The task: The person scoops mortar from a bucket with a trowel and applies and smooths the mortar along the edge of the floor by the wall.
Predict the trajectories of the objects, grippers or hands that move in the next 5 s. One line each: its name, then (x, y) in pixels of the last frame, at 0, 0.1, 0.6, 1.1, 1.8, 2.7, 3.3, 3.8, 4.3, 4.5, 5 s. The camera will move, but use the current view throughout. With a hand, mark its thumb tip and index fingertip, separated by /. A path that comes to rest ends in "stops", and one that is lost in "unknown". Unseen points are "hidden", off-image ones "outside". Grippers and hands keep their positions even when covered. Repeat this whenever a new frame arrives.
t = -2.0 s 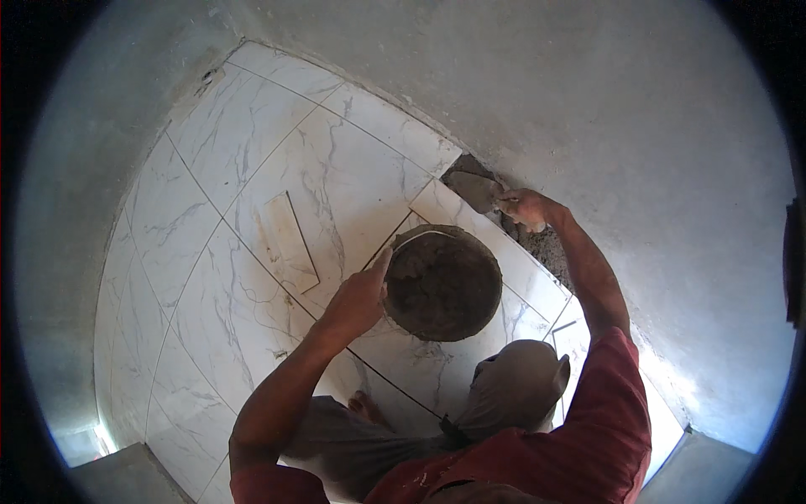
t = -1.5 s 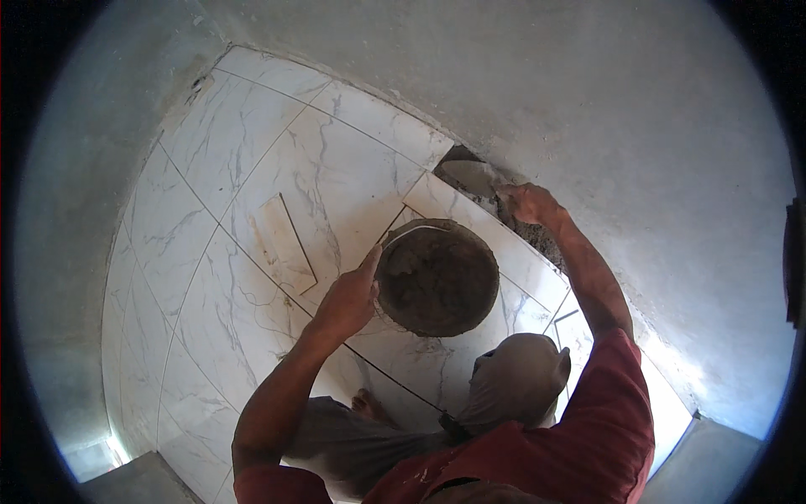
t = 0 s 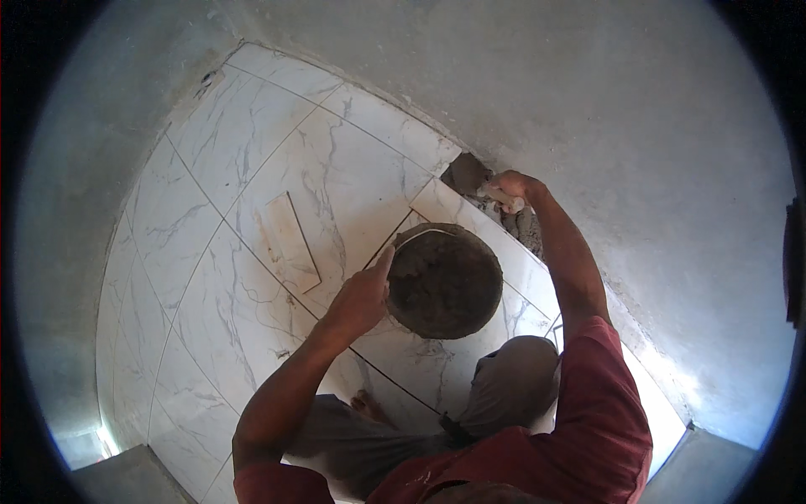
pointed steel trowel with wooden handle: (480, 183) (481, 187) (494, 185) (491, 183) (510, 205) (504, 201) (507, 209) (508, 202) (498, 196) (504, 180) (495, 185)
right hand: (495, 184)/(497, 189) (490, 184)/(494, 193) (514, 189)/(515, 187) (516, 195)/(512, 193) (527, 217)/(525, 211) (528, 203)/(534, 215) (522, 207)/(525, 211) (521, 197)/(524, 203) (512, 192)/(519, 198) (525, 190)/(526, 189) (509, 186)/(515, 190)

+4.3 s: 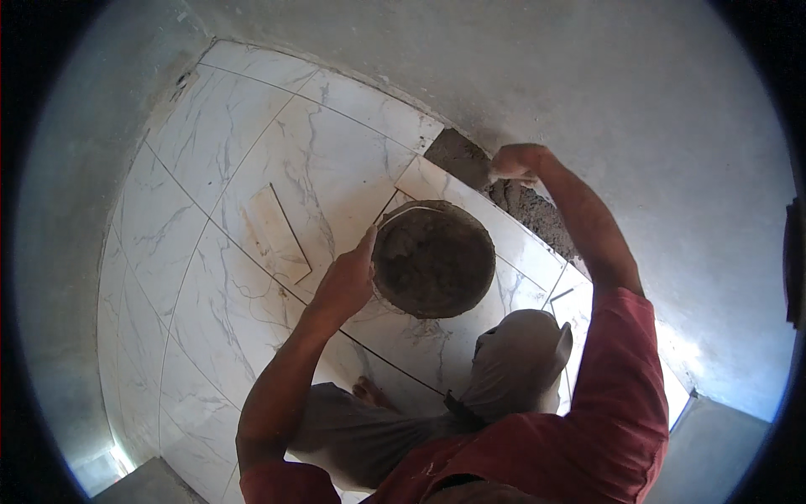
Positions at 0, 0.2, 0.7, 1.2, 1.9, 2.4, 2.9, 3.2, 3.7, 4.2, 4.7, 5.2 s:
pointed steel trowel with wooden handle: (480, 170) (484, 153) (476, 159) (502, 185) (515, 192) (511, 189) (502, 187) (512, 186) (527, 207) (538, 215) (488, 191) (532, 231)
left hand: (370, 263)/(369, 223) (369, 263)/(372, 221) (371, 265)/(371, 223) (370, 267)/(371, 226) (365, 267)/(370, 221) (366, 267)/(367, 225) (360, 271)/(364, 225) (359, 269)/(364, 225) (354, 270)/(360, 227) (358, 264)/(364, 223) (358, 269)/(365, 224) (350, 268)/(357, 225)
right hand: (494, 165)/(501, 170) (507, 162)/(508, 161) (490, 159)/(496, 162) (519, 188)/(515, 190) (524, 190)/(529, 198) (527, 195)/(519, 193) (527, 198)/(514, 193) (543, 205)/(533, 197) (552, 214)/(544, 213) (552, 225)/(545, 217) (506, 209)/(505, 208) (542, 261)/(537, 254)

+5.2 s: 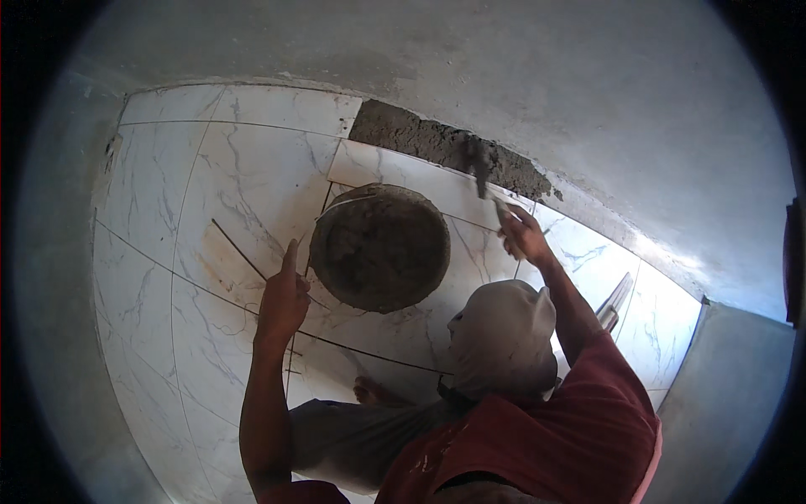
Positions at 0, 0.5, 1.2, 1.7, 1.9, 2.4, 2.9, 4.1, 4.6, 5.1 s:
pointed steel trowel with wooden handle: (484, 183) (479, 171) (516, 189) (530, 202) (570, 208) (559, 201) (569, 221) (517, 173) (496, 173) (462, 152)
right hand: (502, 212)/(497, 205) (503, 193)/(500, 189) (543, 214)/(539, 206) (561, 237)/(556, 214) (588, 242)/(583, 220) (576, 234)/(573, 215) (584, 253)/(582, 236) (549, 177)/(544, 175) (540, 204)/(527, 185) (486, 192)/(478, 169)

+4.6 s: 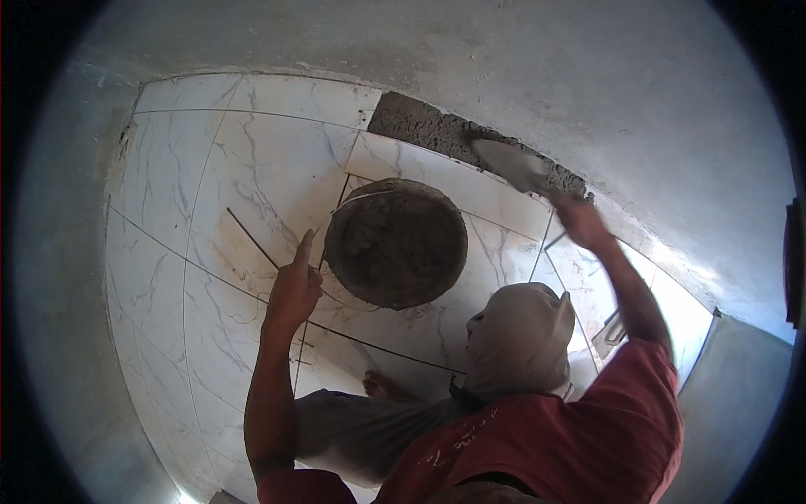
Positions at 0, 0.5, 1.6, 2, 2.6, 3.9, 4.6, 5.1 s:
pointed steel trowel with wooden handle: (520, 170) (486, 147) (489, 145) (418, 121) (401, 127) (419, 115) (415, 112) (425, 115)
left hand: (314, 280)/(310, 228) (317, 281)/(310, 231) (315, 275)/(311, 226) (319, 278)/(312, 229) (319, 277)/(313, 229) (323, 269)/(317, 226) (329, 270)/(321, 224) (333, 267)/(323, 220)
right hand: (562, 205)/(551, 185) (508, 189)/(501, 165) (513, 192)/(506, 164) (431, 128)/(432, 130) (414, 131)/(409, 130) (442, 96)/(446, 93) (440, 98)/(452, 100) (446, 111)/(461, 105)

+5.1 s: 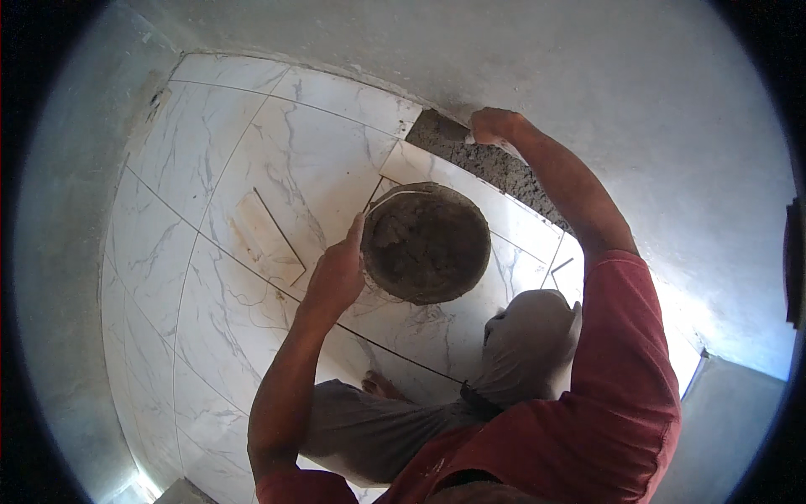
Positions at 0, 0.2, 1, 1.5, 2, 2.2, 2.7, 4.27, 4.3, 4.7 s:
pointed steel trowel with wooden handle: (458, 134) (509, 161) (590, 220) (587, 221) (590, 230) (590, 244) (454, 150) (531, 209) (538, 215) (542, 222)
left hand: (360, 255)/(359, 209) (358, 254)/(357, 210) (349, 256)/(353, 212) (343, 257)/(350, 209) (348, 245)/(359, 208) (352, 237)/(358, 207) (361, 232)/(364, 204) stops
right hand: (478, 133)/(491, 130) (538, 168)/(538, 167) (613, 226)/(601, 223) (608, 231)/(600, 226) (608, 253)/(607, 238) (605, 282)/(603, 262) (471, 188)/(468, 163) (546, 240)/(539, 240) (552, 246)/(545, 246) (562, 262)/(557, 257)

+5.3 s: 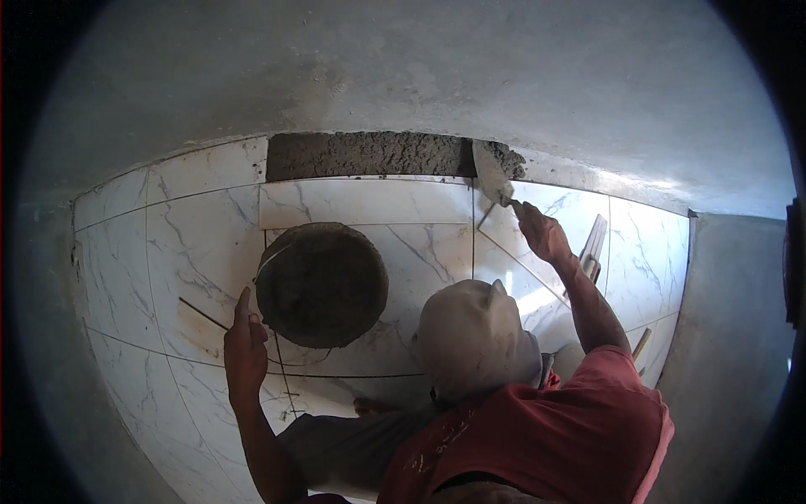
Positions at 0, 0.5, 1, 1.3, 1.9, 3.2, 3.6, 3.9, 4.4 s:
pointed steel trowel with wooden handle: (496, 184) (477, 189) (414, 190) (347, 234) (308, 252) (356, 296) (345, 290) (348, 288) (542, 166)
left hand: (250, 313)/(246, 285) (253, 308)/(248, 282) (253, 312)/(248, 288) (248, 322)/(251, 304) (256, 319)/(258, 303) (254, 314)/(259, 306) (251, 321)/(256, 309) (250, 326)/(253, 310) (243, 321)/(248, 309)
right hand: (523, 217)/(524, 200) (494, 226)/(496, 212) (475, 230)/(465, 205) (438, 220)/(396, 210) (372, 243)/(338, 237) (387, 284)/(387, 276) (396, 273)/(389, 266) (425, 265)/(407, 262) (600, 187)/(584, 169)

